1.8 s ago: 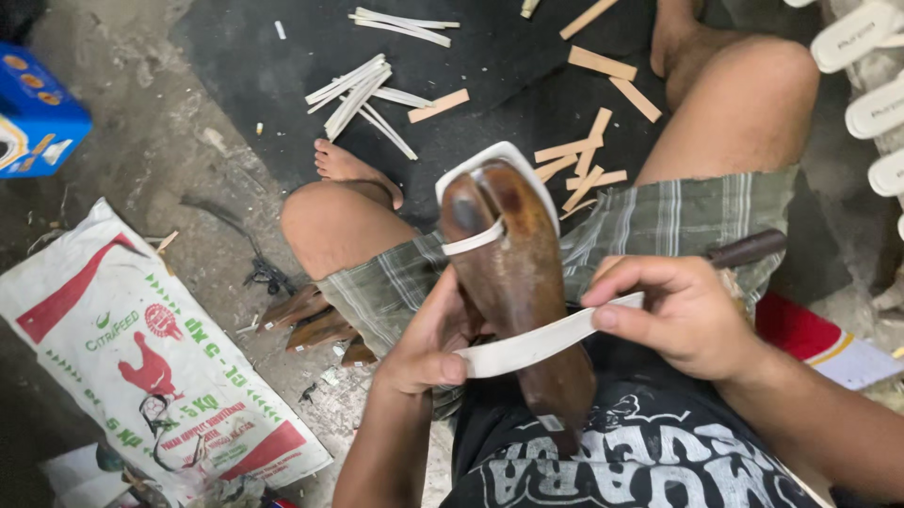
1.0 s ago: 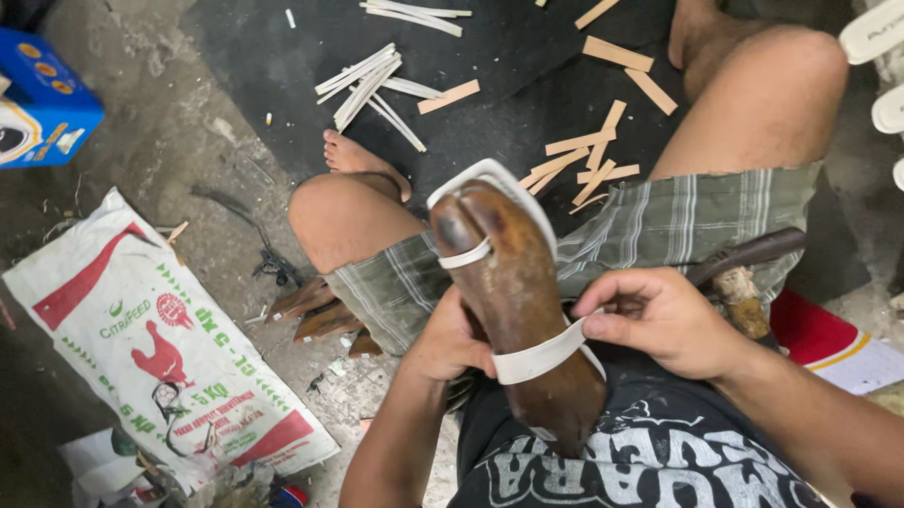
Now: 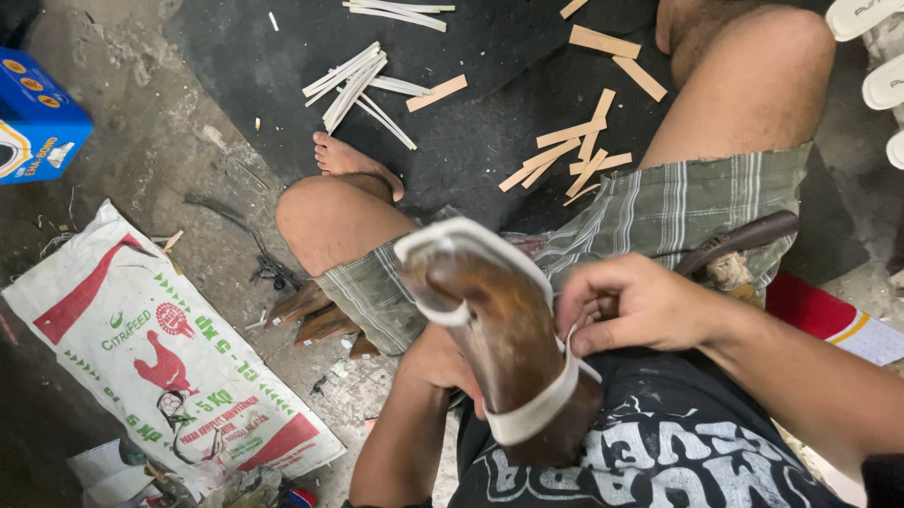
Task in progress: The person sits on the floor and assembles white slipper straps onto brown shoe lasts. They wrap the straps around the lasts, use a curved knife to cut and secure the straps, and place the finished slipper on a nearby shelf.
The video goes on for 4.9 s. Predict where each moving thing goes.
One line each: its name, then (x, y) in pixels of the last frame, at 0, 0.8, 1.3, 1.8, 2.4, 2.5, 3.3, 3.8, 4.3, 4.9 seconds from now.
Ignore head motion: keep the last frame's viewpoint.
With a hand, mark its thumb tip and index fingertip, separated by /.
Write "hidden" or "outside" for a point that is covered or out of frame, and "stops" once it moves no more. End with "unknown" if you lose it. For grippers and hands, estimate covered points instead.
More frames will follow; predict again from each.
brown wooden shoe last: (506, 346) (630, 285) (686, 278) (792, 380) (534, 227) (517, 217) (496, 206) (475, 105) outside (555, 218)
white slipper sole with toe loop: (523, 268) (582, 258) (639, 251) (724, 324) (481, 115) (465, 116) (446, 165) (388, 11) (454, 44) (538, 85)
wide white strap: (537, 409) (624, 317) (646, 322) (723, 418) (537, 247) (522, 232) (520, 229) (478, 111) (515, 171) (559, 241)
thin white strap: hidden hidden hidden hidden hidden hidden outside (536, 46) (630, 72) (862, 137)
left hand: (488, 414)/(531, 309) (585, 331)/(547, 321) (564, 319)/(585, 322) (661, 410)/(728, 301) (460, 212)/(563, 205) (450, 207)/(544, 196) (444, 219)/(504, 192) (398, 121)/(505, 68) outside (539, 179)/(549, 144)
right hand: (568, 348)/(547, 315) (687, 83)/(662, 126) (745, 86)/(701, 126) outside/(798, 180) outside outside (462, 8)/(466, 2) (591, 86)/(592, 81) unknown

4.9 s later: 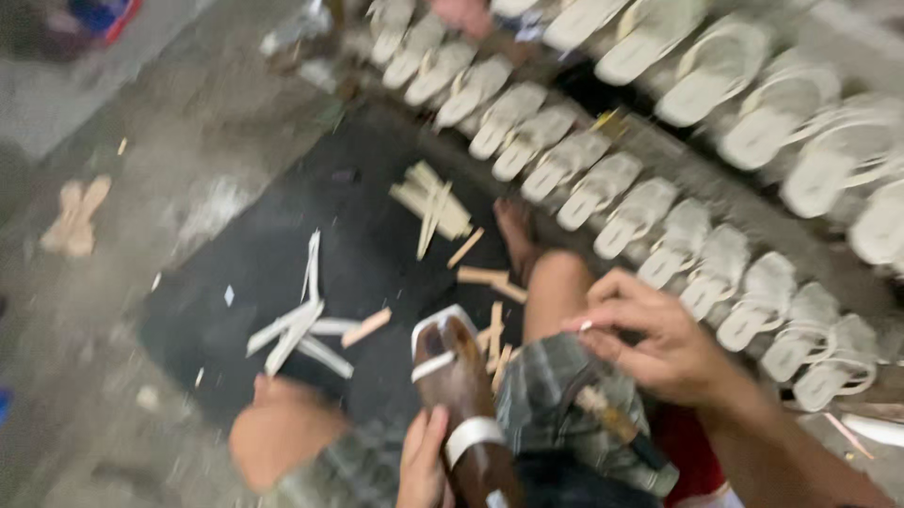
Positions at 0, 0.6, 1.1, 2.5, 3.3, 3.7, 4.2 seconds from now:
brown wooden shoe last: (466, 416) (472, 447) (461, 449) (507, 436) (564, 457) (537, 438) (410, 365)
white slipper sole with toe loop: (431, 327) (417, 346) (412, 350) (454, 347) (536, 433) (505, 412) (381, 338)
wide white strap: (475, 435) (486, 473) (478, 493) (522, 467) (567, 499) (546, 475) (425, 397)
thin white strap: (586, 326) (444, 428) (452, 430) (463, 422) (548, 445) (519, 418) (389, 361)
left hand: (445, 387)/(450, 363) (460, 418)/(429, 383) (431, 428)/(423, 394) (472, 406)/(453, 380) (506, 428)/(538, 374) (485, 396)/(528, 356) (403, 366)/(401, 355)
right hand: (584, 338)/(568, 325) (460, 426)/(438, 385) (504, 393)/(497, 384) (497, 319)/(479, 319) (568, 315)/(537, 336) (506, 314)/(498, 329) (337, 286)/(346, 289)

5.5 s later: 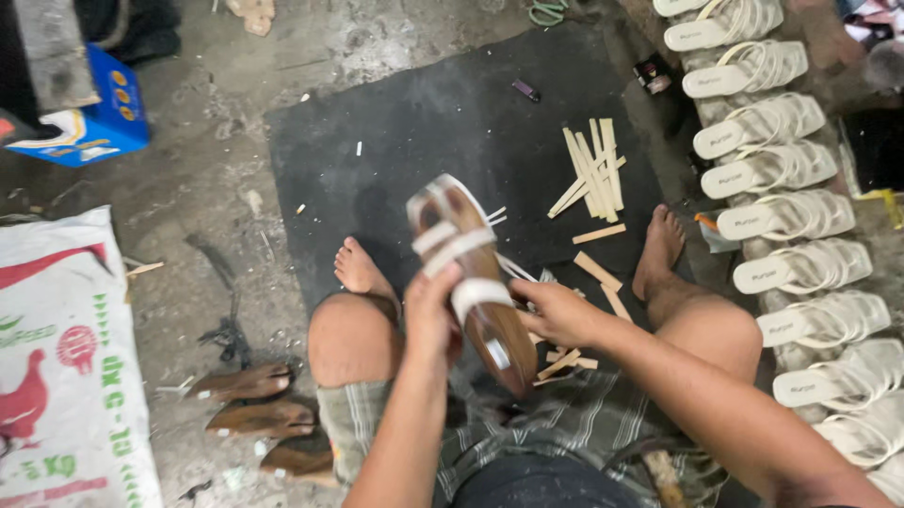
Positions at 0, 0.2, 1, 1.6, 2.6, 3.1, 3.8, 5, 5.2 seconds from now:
brown wooden shoe last: (477, 289) (397, 250) (559, 451) (549, 465) (520, 490) (584, 459) (643, 469) hidden hidden
white slipper sole with toe loop: (459, 198) (377, 150) (552, 336) (540, 341) (560, 415) (560, 340) (606, 425) (594, 364) (587, 367)
wide white strap: (480, 294) (401, 249) (564, 498) outside outside outside (641, 496) (562, 341) (557, 351)
thin white strap: (459, 248) (364, 188) (563, 424) (548, 441) (524, 477) (575, 429) (645, 419) (600, 348) (597, 350)
thin white strap: hidden hidden (537, 455) (533, 477) outside (559, 470) (635, 462) (615, 384) (613, 386)
bunch of thin white straps: (517, 277) (524, 334) (523, 288) stops
hammer-like tool with curved metal head: (660, 468) (660, 468) (660, 468) (660, 468) (660, 468) (660, 468) hidden (665, 480) (714, 475)
left hand: (448, 263)/(454, 247) (354, 243)/(382, 220) (573, 505)/(538, 411) (551, 481)/(526, 414) (493, 507)/(508, 420) (570, 467)/(554, 405) (571, 449)/(575, 452) (564, 370)/(561, 310) (535, 361)/(515, 316)
right hand: (513, 318)/(511, 303) (525, 304)/(524, 298) (630, 454)/(623, 459) (612, 474)/(605, 469) (566, 477)/(547, 464) (653, 440)/(591, 378) (710, 327)/(663, 336) outside/(674, 481) (708, 507)/(687, 477)

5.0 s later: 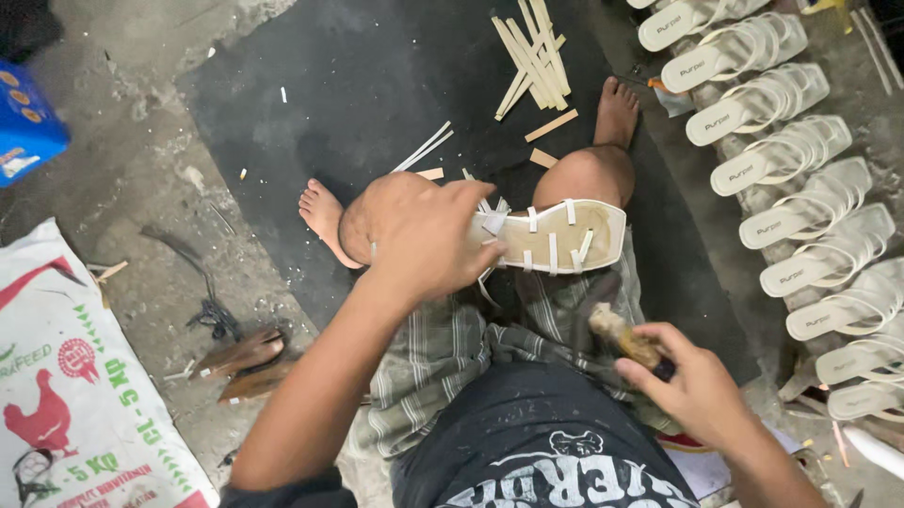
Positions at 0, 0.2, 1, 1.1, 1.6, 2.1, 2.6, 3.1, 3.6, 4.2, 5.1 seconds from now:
white slipper sole with toe loop: (530, 237) (524, 243) (515, 234) (510, 236) (513, 231) (510, 236) (509, 242) (508, 242) (506, 237) (503, 242) (493, 244)
wide white strap: (494, 223) (492, 235) (476, 251) (477, 243) (480, 216) (480, 225) (475, 231) (473, 231) (473, 225) (467, 230) (454, 233)
thin white strap: (533, 220) (529, 223) (524, 216) (523, 215) (519, 211) (519, 216) (513, 222) (512, 221) (512, 218) (507, 221) (492, 225)
thin white strap: (552, 251) (551, 255) (545, 248) (544, 247) (540, 243) (515, 258) (510, 263) (510, 264) (509, 260) (504, 263) (489, 267)
hammer-like tool with curved metal head: (621, 333) (662, 314) (514, 247) (532, 240) (508, 283) (687, 312) (598, 240) (656, 299) (612, 334) (764, 381) (601, 285)
left hand: (501, 250)/(487, 192) (472, 248)/(444, 210) (446, 216)/(435, 206) (445, 215)/(434, 206) (443, 209)/(432, 202) (443, 214)/(432, 206) (439, 221)/(428, 213) (438, 218)/(427, 212) (436, 213)/(425, 207) (432, 217)/(421, 213) (422, 227)/(407, 220)
right hand: (627, 366)/(641, 337) (667, 349)/(648, 329) (563, 287)/(553, 308) (561, 284)/(550, 294) (554, 314)/(549, 312) (602, 304)/(592, 326) (618, 279)/(599, 306) (627, 303)/(598, 321) (596, 327)/(582, 344) (666, 367)/(659, 395) (602, 322)/(593, 334)

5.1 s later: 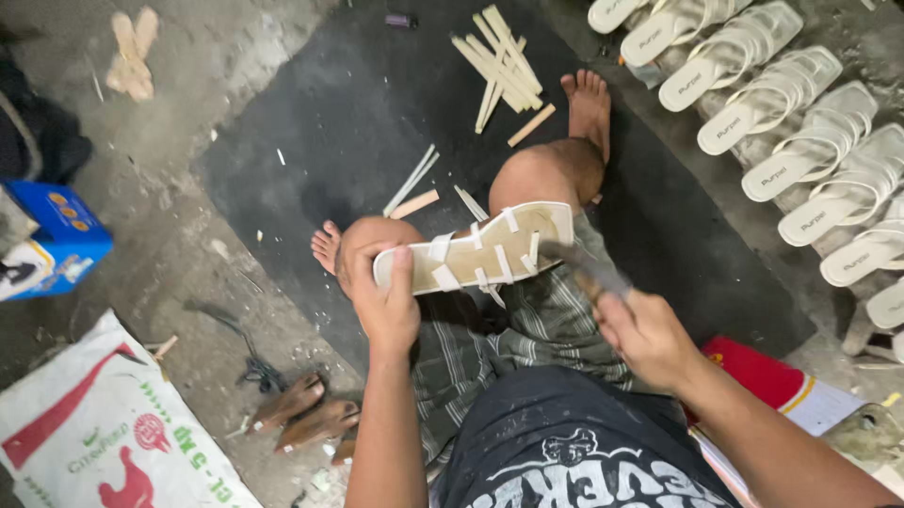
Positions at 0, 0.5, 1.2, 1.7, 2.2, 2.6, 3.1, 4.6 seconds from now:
brown wooden shoe last: hidden hidden hidden (463, 270) (463, 270) (489, 232) (488, 231) (541, 209)
white slipper sole with toe loop: (476, 254) (443, 294) (427, 324) (480, 285) (480, 285) (476, 260) (481, 254) (470, 200)
wide white strap: (439, 251) (399, 291) (381, 322) (455, 269) (455, 269) (450, 253) (455, 245) (562, 250)
thin white strap: (476, 236) (433, 283) (418, 317) (519, 257) (519, 257) (524, 226) (528, 218) (512, 217)
thin white strap: (480, 277) (443, 323) (430, 353) (485, 264) (485, 264) (488, 241) (494, 235) (528, 235)
hammer-like tool with curved metal head: (586, 272) (595, 322) stops
flat tan strip: hidden hidden (599, 232) (622, 282) (858, 243) (526, 262) (481, 264) hidden
left hand: (402, 252)/(389, 249) (365, 303)/(355, 283) (344, 329)/(328, 304) (618, 322)/(582, 267) (591, 340)/(602, 283) (415, 267)/(397, 245) (449, 265)/(402, 244) (491, 318)/(478, 252)
right hand: (602, 308)/(600, 322) (632, 231)/(629, 234) (605, 228)/(607, 235) (678, 300)/(667, 293) (828, 267)/(827, 262) (579, 252)/(573, 244) (520, 253)/(518, 247) (567, 287)/(564, 231)

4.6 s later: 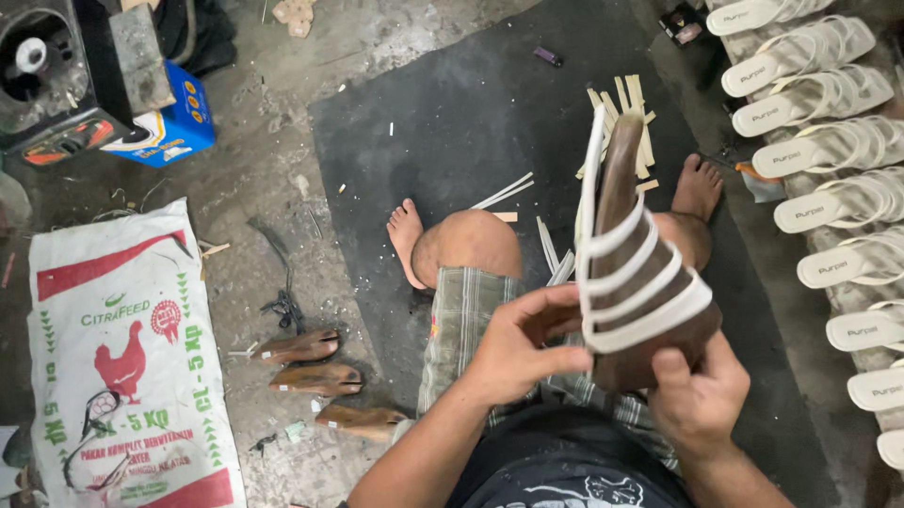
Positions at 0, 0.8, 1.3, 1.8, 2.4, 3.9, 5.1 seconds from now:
brown wooden shoe last: (643, 275) (597, 307) (593, 288) (578, 300) (584, 380) (584, 380) (581, 310)
white slipper sole with toe loop: (588, 240) (534, 276) (534, 257) (512, 242) (493, 248) outside hidden
wide white strap: (657, 320) (594, 301) (597, 292) (570, 288) (536, 343) outside hidden
thin white strap: (624, 271) (548, 255) (548, 239) (524, 236) (487, 264) hidden hidden
thin white strap: (638, 294) (571, 298) (574, 279) (544, 272) (500, 304) hidden hidden
white slipper sole with loose toe strap: hidden hidden hidden hidden hidden outside (485, 227)
left hand: (583, 353)/(585, 289) (561, 346)/(564, 294) (540, 307)/(547, 255) (506, 291)/(528, 255) (438, 326)/(506, 248) (567, 346)/(578, 312) (439, 250)/(487, 225)
right hand: (668, 356)/(674, 303) (623, 372)/(632, 324) (613, 352)/(627, 309) (602, 367)/(616, 322) (637, 429)/(622, 363) outside (619, 353)/(632, 308)

